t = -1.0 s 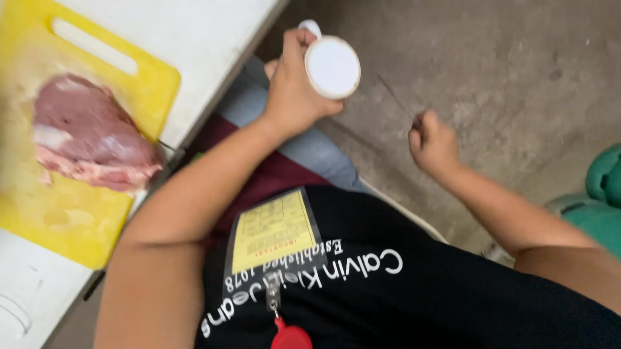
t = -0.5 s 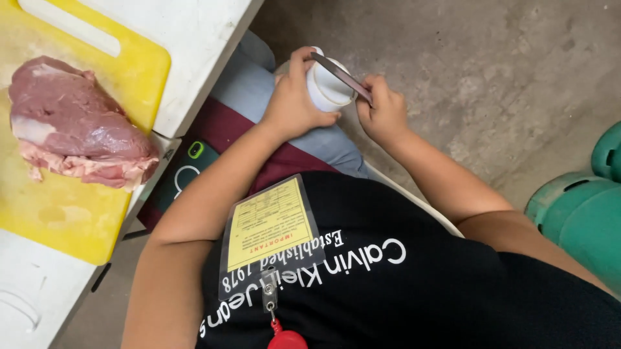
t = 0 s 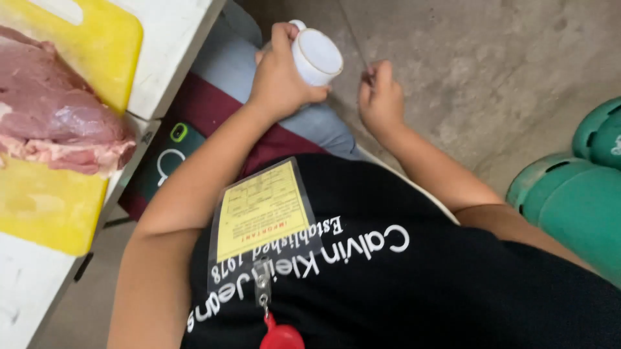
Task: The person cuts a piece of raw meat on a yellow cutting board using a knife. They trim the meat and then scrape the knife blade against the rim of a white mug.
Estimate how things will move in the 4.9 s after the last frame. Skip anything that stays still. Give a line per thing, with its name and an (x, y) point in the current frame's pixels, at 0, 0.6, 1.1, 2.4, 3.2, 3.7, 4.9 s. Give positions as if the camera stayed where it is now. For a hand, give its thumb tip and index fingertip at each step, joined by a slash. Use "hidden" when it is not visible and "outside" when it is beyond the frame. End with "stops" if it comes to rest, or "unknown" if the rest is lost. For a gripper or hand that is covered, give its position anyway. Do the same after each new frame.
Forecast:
white ceramic mug: (315, 56) (310, 65) (312, 68) (310, 70) (309, 66) (311, 66) (307, 70)
knife with pink handle: (361, 56) (343, 75) (336, 71) (376, 93) (348, 66) (354, 64) (329, 70)
right hand: (365, 93)/(368, 86) (351, 105)/(353, 95) (349, 90)/(349, 81) (385, 97)/(388, 109) (366, 62)/(371, 78) (372, 63)/(372, 77) (356, 68)/(354, 78)

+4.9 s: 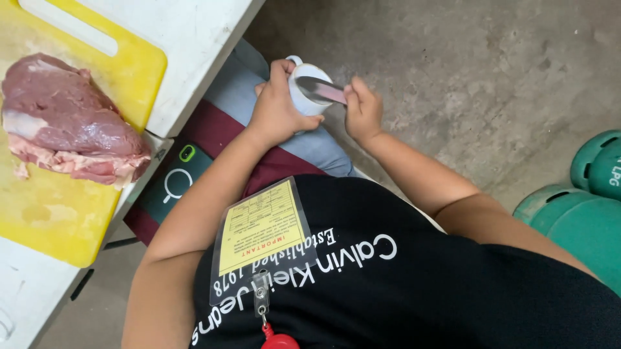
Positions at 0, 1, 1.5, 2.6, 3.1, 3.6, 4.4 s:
knife with pink handle: (330, 92) (334, 81) (354, 75) (346, 115) (367, 67) (376, 110) (362, 62)
right hand: (355, 90)/(353, 100) (357, 82)/(359, 93) (366, 79)/(369, 90) (354, 115)/(362, 132) (367, 66)/(370, 92) (375, 116)/(382, 139) (370, 80)/(386, 99)

